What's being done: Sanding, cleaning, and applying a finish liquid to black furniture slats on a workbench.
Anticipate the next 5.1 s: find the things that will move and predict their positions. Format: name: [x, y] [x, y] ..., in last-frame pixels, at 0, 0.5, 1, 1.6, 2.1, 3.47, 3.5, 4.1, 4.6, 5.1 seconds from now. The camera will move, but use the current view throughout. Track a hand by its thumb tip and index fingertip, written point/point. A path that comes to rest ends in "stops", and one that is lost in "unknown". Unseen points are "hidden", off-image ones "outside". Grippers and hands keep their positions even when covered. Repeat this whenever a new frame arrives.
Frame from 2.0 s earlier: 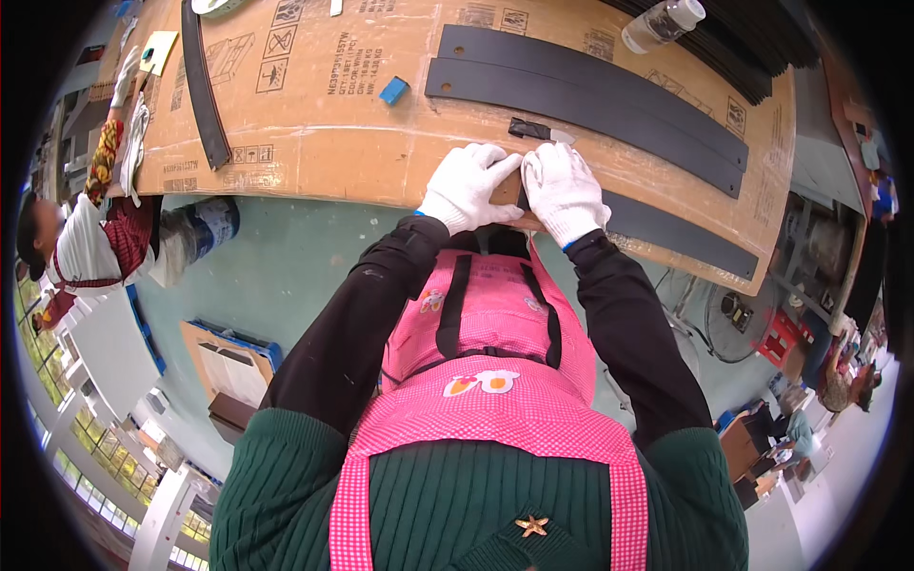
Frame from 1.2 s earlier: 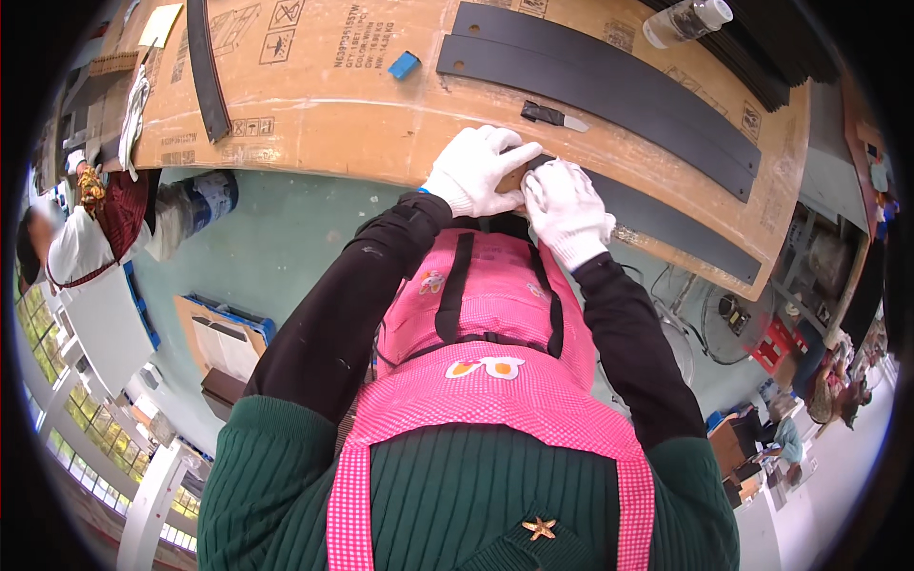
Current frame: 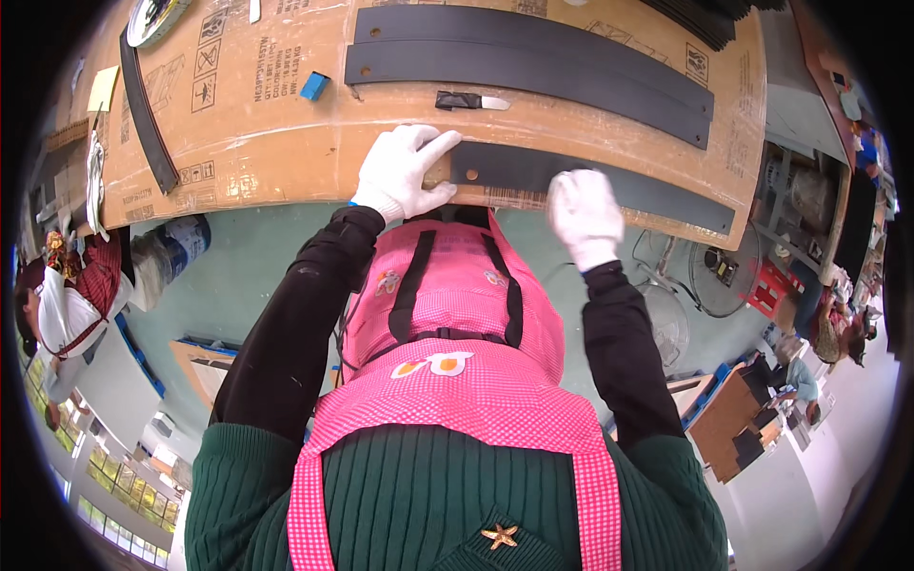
white wiping cloth: [563, 190] [612, 195] [634, 191] [648, 207] [609, 196] [673, 104] [665, 96] [681, 115] stops
scraper blade with black taped handle: [470, 101] [470, 101] [470, 101] [470, 101] [470, 101] [470, 101] [470, 101] [473, 101] [534, 142] [593, 210]
left hand: [446, 185]/[456, 134] [447, 183]/[456, 134] [446, 185]/[455, 134] [436, 188]/[448, 136] [422, 188]/[433, 134] [419, 157]/[411, 115] [403, 142]/[387, 104] [444, 118]/[448, 96] [511, 170]/[499, 165] [442, 180]/[474, 123]
right hand: [563, 186]/[562, 184] [613, 179]/[615, 186] [638, 170]/[642, 174] [656, 199]/[659, 201] [615, 194]/[619, 198] [689, 88]/[704, 84] [677, 80]/[694, 75] [543, 184]/[545, 184] [523, 152]/[511, 141] [586, 212]/[595, 193]

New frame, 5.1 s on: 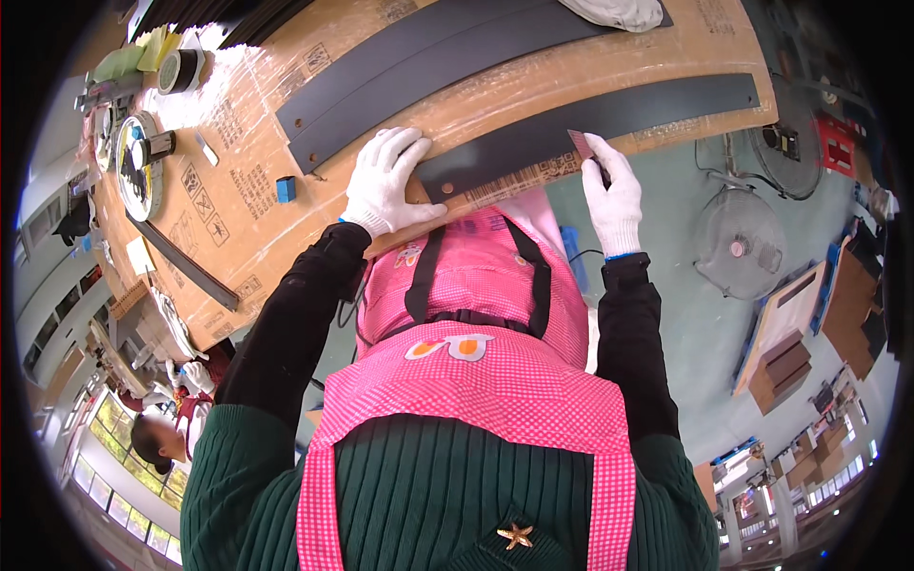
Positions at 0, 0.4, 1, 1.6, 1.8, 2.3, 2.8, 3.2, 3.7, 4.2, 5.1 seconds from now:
scraper blade with black taped handle: [593, 157] [590, 157] [583, 159] [606, 135] [624, 132] [618, 139] [613, 141] [671, 130] [650, 141] [603, 142] [704, 102]
left hand: [436, 204]/[429, 142] [432, 205]/[431, 150] [434, 204]/[431, 149] [433, 206]/[429, 152] [431, 206]/[428, 150] [430, 206]/[427, 151] [431, 207]/[426, 155] [429, 209]/[422, 155] [426, 209]/[420, 155] [426, 210]/[420, 159] [416, 214]/[408, 162]
right hand: [591, 162]/[589, 138] [585, 158]/[584, 136] [580, 161]/[576, 140] [603, 137]/[606, 116] [620, 131]/[627, 112] [613, 140]/[619, 120] [608, 143]/[613, 123] [671, 134]/[676, 120] [648, 142]/[653, 125] [599, 148]/[598, 128] [707, 106]/[712, 93]

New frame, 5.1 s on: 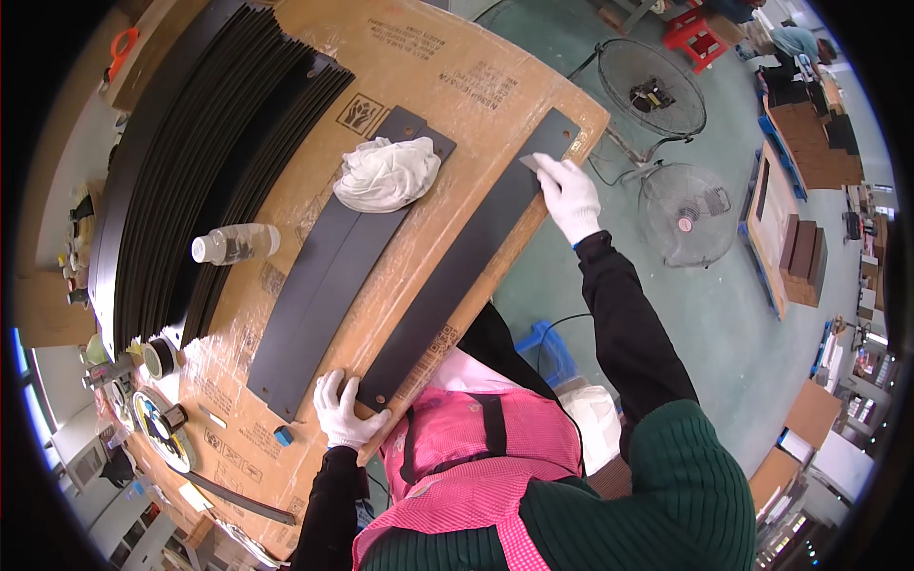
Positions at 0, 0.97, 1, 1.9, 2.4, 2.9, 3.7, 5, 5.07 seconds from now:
white wiping cloth: [387, 174] [387, 174] [387, 174] [387, 174] [387, 174] [376, 167] [395, 372] [536, 292] [438, 358]
scraper blade with black taped handle: [538, 170] [436, 319] [429, 328] [371, 279] [337, 250] [284, 268] stops
left hand: [383, 411]/[355, 380] [391, 402]/[362, 369] [391, 402]/[362, 368] [393, 412]/[350, 368] [400, 400]/[356, 375] [399, 401]/[359, 376] [390, 400]/[357, 379] [375, 373]/[433, 366] [390, 383]/[425, 364]
right hand: [544, 170]/[540, 153] [439, 318]/[430, 298] [430, 329]/[420, 310] [408, 405]/[397, 396] [339, 264]/[341, 237] [377, 167]/[379, 136] [383, 410]/[379, 402] [534, 286]/[535, 262] [467, 368]/[459, 348]

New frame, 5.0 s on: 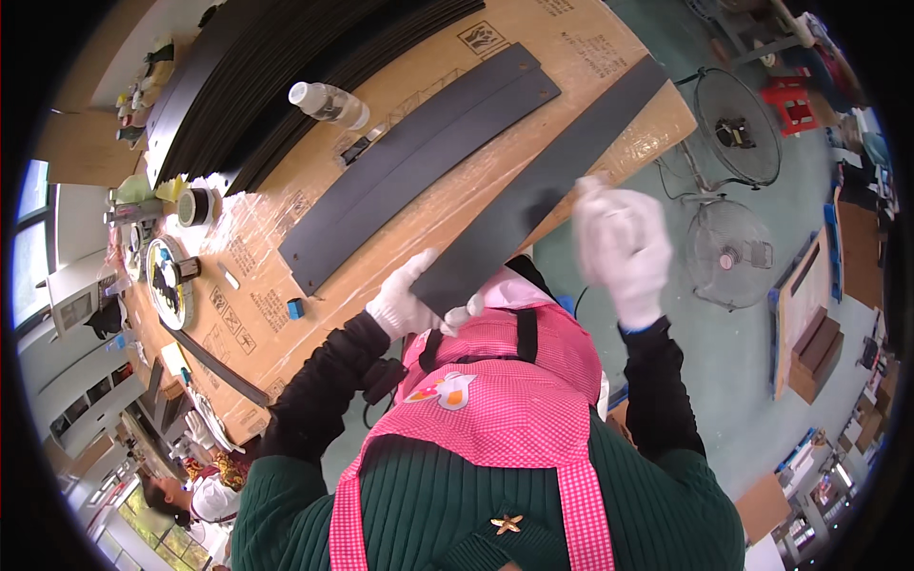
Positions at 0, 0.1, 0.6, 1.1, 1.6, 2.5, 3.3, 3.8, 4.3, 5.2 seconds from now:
long black furniture slat: [540, 186] [539, 180] [502, 229] [519, 213] [535, 218] [419, 263] [398, 285] stops
white wiping cloth: [604, 226] [510, 243] [605, 89] [626, 85] [640, 72] hidden [586, 153] [537, 189] [540, 197] [514, 190]
small blue sponge block: [296, 308] [296, 308] [296, 308] [296, 308] [296, 308] [296, 308] [296, 308] [337, 275] [430, 205] [426, 206]
left hand: [428, 256]/[480, 271] [438, 270]/[475, 266] [363, 336]/[397, 341] [370, 333]/[413, 354] [416, 386]/[429, 366] [326, 335]/[327, 348] [312, 313]/[288, 312] [343, 277]/[327, 269] [441, 215]/[419, 207] [437, 214]/[413, 208]
right hand: [601, 224]/[608, 205] [526, 269]/[527, 245] [593, 83]/[595, 95] [618, 87]/[623, 90] [633, 68]/[634, 70] [559, 135]/[558, 129] [580, 133]/[578, 129] [528, 181]/[537, 167] [530, 195]/[537, 177] [506, 191]/[519, 173]

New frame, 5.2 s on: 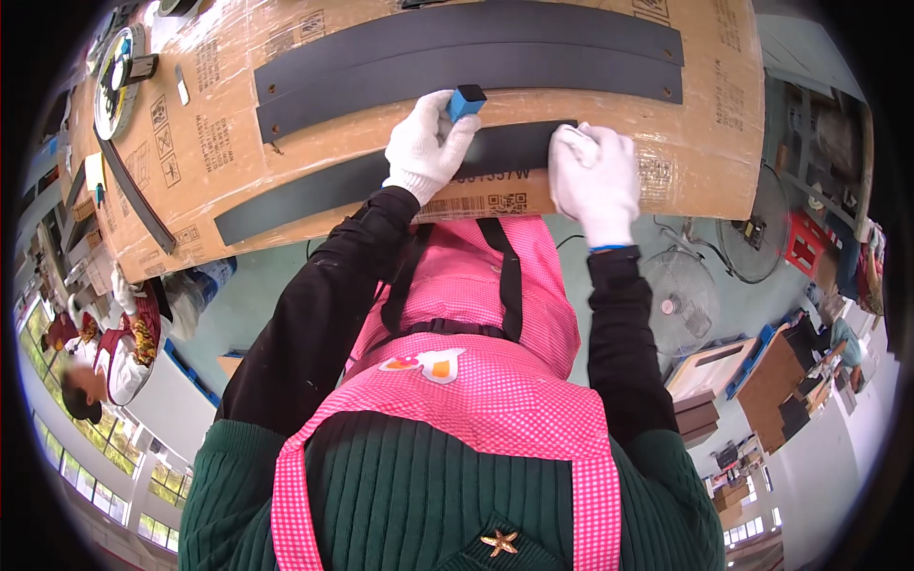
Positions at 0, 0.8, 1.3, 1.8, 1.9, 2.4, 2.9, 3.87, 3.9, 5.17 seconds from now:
white wiping cloth: [573, 150] [563, 136] [551, 135] [551, 133] [552, 135] [552, 129] [564, 141] [664, 136] [670, 143] [681, 153]
small blue sponge block: [466, 103] [474, 102] [478, 101] [482, 101] [482, 104] [487, 99] [486, 105] [479, 105] [485, 106] [592, 172]
right hand: [561, 144]/[583, 134] [554, 121]/[571, 124] [538, 126]/[556, 129] [538, 123]/[555, 125] [541, 122]/[558, 125] [539, 118]/[559, 120] [554, 129]/[575, 126] [664, 119]/[677, 118] [681, 123]/[698, 123] [585, 180]/[599, 161]

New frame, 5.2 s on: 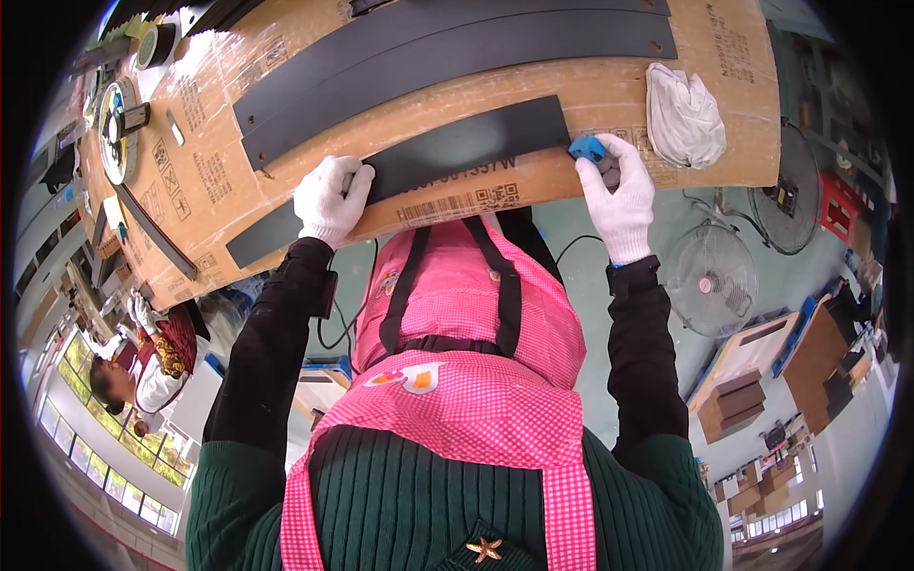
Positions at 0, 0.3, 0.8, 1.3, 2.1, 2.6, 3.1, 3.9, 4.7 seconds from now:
long black furniture slat: [391, 170] [391, 170] [391, 170] [391, 170] [391, 170] [377, 187] [350, 195] stops
small blue sponge block: [588, 150] [590, 156] [602, 143] [600, 105] [443, 62] [320, 1] outside [255, 211] [266, 232]
left hand: [368, 169]/[359, 170] [365, 170]/[359, 171] [378, 172]/[368, 172] [544, 267]/[554, 232] [248, 277]/[234, 285] [279, 265]/[266, 248] [275, 252]/[270, 237] [349, 226]/[317, 210] [359, 207]/[325, 189]
right hand: [582, 160]/[594, 137] [581, 164]/[595, 144] [603, 152]/[609, 125] [602, 115]/[601, 86] [443, 72]/[450, 53] [304, 18]/outside [527, 51]/[540, 34] [251, 215]/[241, 213] [261, 243]/[257, 250]

